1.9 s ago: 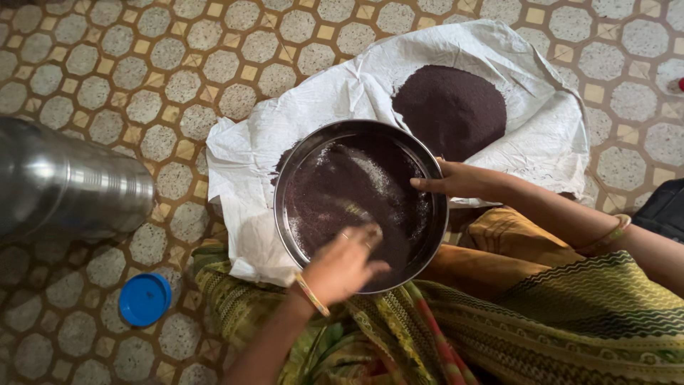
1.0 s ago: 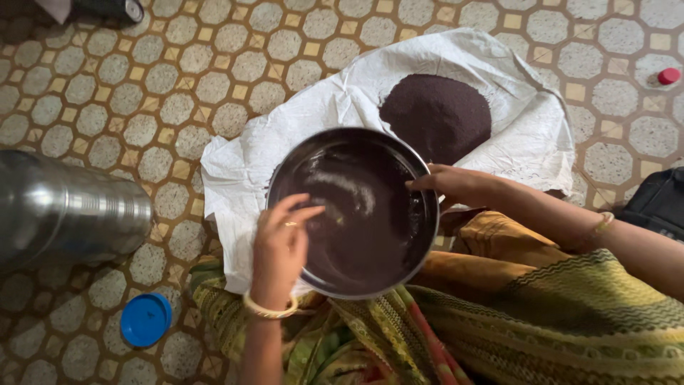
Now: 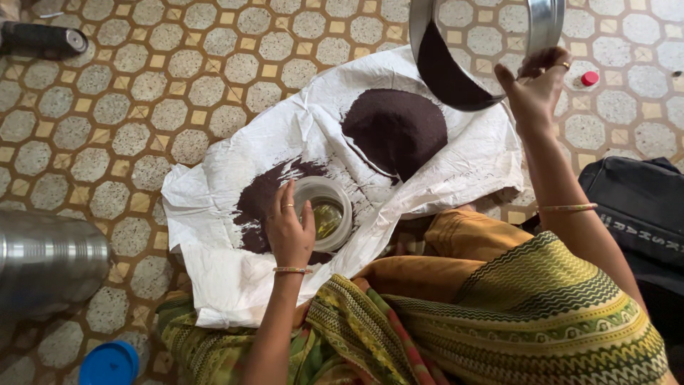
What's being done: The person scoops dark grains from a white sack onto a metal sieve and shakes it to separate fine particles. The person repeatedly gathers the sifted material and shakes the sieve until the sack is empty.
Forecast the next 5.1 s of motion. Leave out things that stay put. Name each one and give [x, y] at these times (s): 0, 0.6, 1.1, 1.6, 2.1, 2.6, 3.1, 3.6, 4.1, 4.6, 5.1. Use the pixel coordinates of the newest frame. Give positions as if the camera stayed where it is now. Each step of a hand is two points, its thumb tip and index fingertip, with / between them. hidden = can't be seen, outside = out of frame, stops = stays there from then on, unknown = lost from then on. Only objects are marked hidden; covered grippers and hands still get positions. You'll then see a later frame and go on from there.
round metal sieve: [486, 41] [491, 30] [505, 21] [443, 32] [346, 108] [357, 131] [352, 129] [368, 112] [353, 117] [352, 126] [354, 124]
clear plastic jar: [321, 214] [321, 214] [321, 214] [320, 215] [258, 212] [114, 209] [91, 228] [95, 223] stops
small heap of dark grains: [269, 199] [269, 199] [269, 199] [269, 199] [269, 199] [269, 199] [269, 199] [269, 199] [275, 214] [270, 218] [267, 219]
left hand: [306, 202]/[290, 181] [306, 203]/[289, 180] [307, 202]/[290, 179] [331, 219]/[313, 197] [214, 197]/[212, 198] [125, 198]/[116, 200] [125, 189]/[87, 184] [380, 227]/[374, 201] [360, 229]/[360, 210] [369, 250]/[362, 222] [322, 245]/[346, 218]
right hand: [494, 70]/[541, 53] [504, 51]/[565, 15] [515, 44]/outside [468, 58]/[523, 12] [380, 121]/[404, 110] [394, 141]/[397, 142] [392, 144]/[395, 145] [413, 144]/[410, 144] [397, 142]/[395, 145] [395, 147]/[396, 147] [399, 148]/[397, 145]

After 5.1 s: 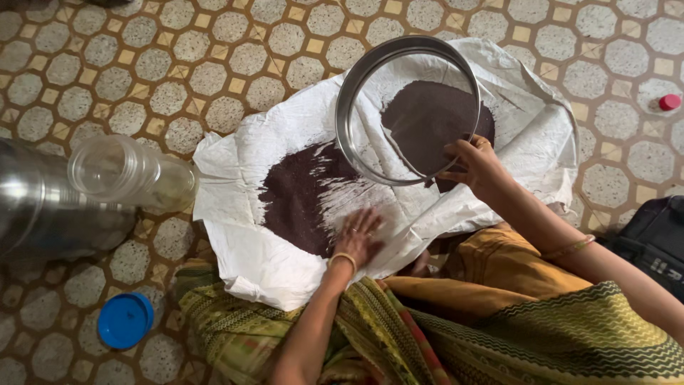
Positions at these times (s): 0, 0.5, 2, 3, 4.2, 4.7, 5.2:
round metal sieve: [407, 110] [410, 111] [419, 87] [419, 97] [410, 116] stops
left hand: [349, 231]/[378, 208] [362, 223]/[349, 196] [413, 205]/[406, 178] [380, 170]/[359, 153] [353, 169]/[331, 149] [376, 180]/[355, 159] [364, 184]/[348, 162]
right hand: [452, 144]/[450, 140] [454, 144]/[451, 141] [463, 129]/[463, 126] [459, 135]/[457, 134] [451, 147]/[453, 143] [456, 151]/[452, 149] [457, 149]/[455, 146]

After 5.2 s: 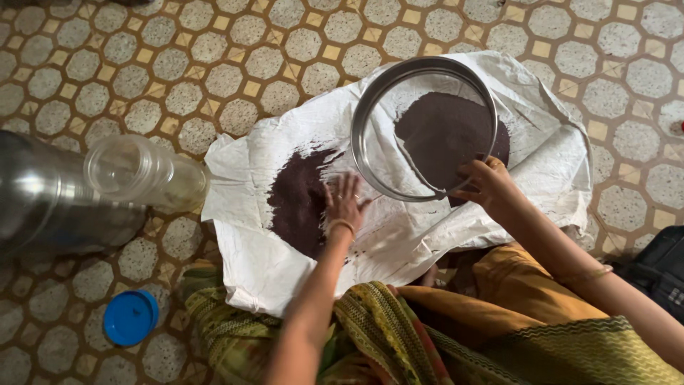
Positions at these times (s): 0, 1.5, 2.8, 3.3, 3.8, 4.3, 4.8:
round metal sieve: [424, 128] [438, 119] [399, 100] [418, 106] [349, 112] [263, 132] [256, 131]
small heap of dark grains: [299, 201] [307, 181] [307, 181] [307, 181] [307, 181] [307, 181] [306, 168]
left hand: [372, 195]/[357, 172] [287, 251]/[289, 243] [236, 169]/[225, 175] [235, 167]/[217, 168] [313, 170]/[308, 160] [258, 185]/[259, 180] [254, 180]/[255, 177]
right hand: [469, 164]/[467, 161] [484, 153]/[486, 149] [429, 146]/[443, 132] [441, 152]/[464, 140] [382, 161]/[401, 145] [352, 173]/[369, 138] [331, 160]/[336, 120]

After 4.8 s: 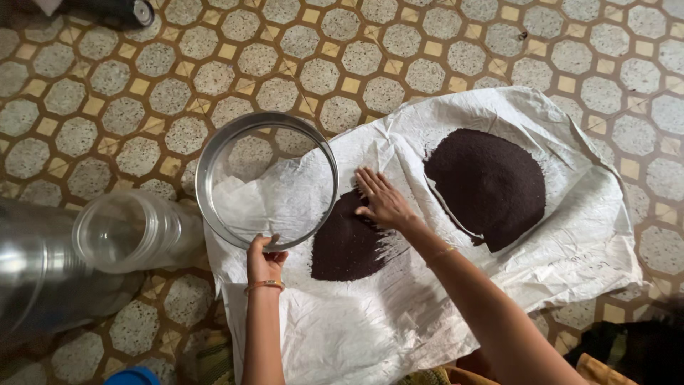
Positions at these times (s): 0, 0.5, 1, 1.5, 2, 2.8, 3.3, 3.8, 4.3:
round metal sieve: [266, 182] [272, 181] [270, 181] [270, 177] [275, 177] [271, 178] [267, 177] [276, 175] [297, 177]
small heap of dark grains: [346, 240] [342, 242] [336, 253] [331, 250] [328, 256] [329, 259] [340, 264] [337, 261] [333, 272]
left hand: [267, 238]/[264, 232] [265, 236]/[265, 232] [266, 235]/[266, 233] [268, 232]/[267, 231] [271, 230]/[273, 230] [269, 233]/[274, 235] [269, 234]/[270, 234] [273, 231]/[275, 229] [284, 227]/[290, 230]
right hand: [355, 215]/[357, 171] [331, 268]/[314, 234] [347, 239]/[338, 198] [345, 254]/[335, 216] [352, 263]/[352, 223] [358, 271]/[362, 230] [341, 253]/[329, 217] [325, 236]/[312, 206] [339, 257]/[341, 219]

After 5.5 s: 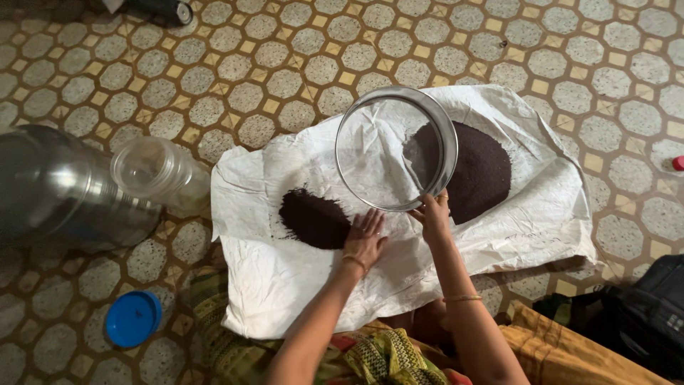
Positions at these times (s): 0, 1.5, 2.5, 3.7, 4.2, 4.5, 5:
round metal sieve: [397, 149] [387, 153] [392, 162] [378, 184] [405, 166] [391, 173] [370, 191]
small heap of dark grains: [315, 219] [302, 221] [300, 215] [294, 213] [291, 209] [286, 206] [284, 208]
left hand: [387, 236]/[381, 213] [373, 241]/[369, 218] [362, 204]/[350, 183] [324, 216]/[300, 203] [343, 195]/[331, 176] [320, 224]/[306, 207] [305, 217]/[294, 196]
right hand: [423, 198]/[431, 186] [418, 198]/[427, 186] [423, 202]/[430, 191] [427, 197]/[424, 195] [449, 189]/[450, 181] [437, 192]/[441, 182] [418, 199]/[425, 186]

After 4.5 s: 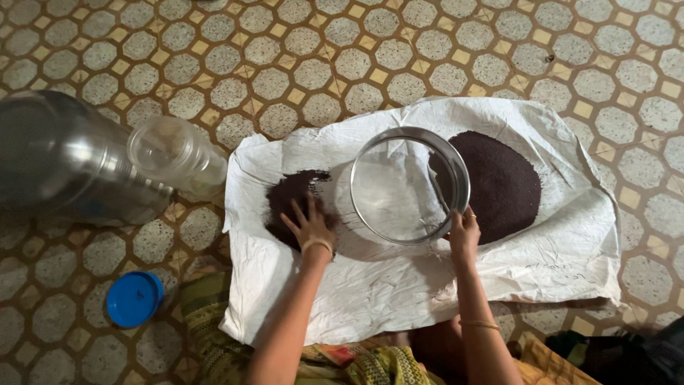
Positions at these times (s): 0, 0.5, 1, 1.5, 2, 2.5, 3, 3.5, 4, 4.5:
round metal sieve: [409, 185] [385, 201] stops
small heap of dark grains: [297, 207] [294, 210] [302, 213] [302, 213] [298, 218] [357, 207] [388, 210] stops
left hand: [330, 229]/[317, 210] [315, 220]/[307, 197] [299, 218]/[274, 214] [292, 203]/[288, 193] [276, 217]/[287, 206] [339, 187]/[350, 182] [329, 188]/[348, 182] [263, 188]/[243, 182] [309, 163]/[295, 127] [307, 161]/[308, 153]
right hand: [456, 212]/[461, 201] [434, 216]/[443, 203] [388, 239]/[408, 214] [303, 211]/[307, 195] [316, 201]/[302, 198] [374, 189]/[361, 184] [354, 201]/[348, 189] [308, 269]/[307, 242] [313, 275]/[316, 246] [310, 276]/[320, 242]

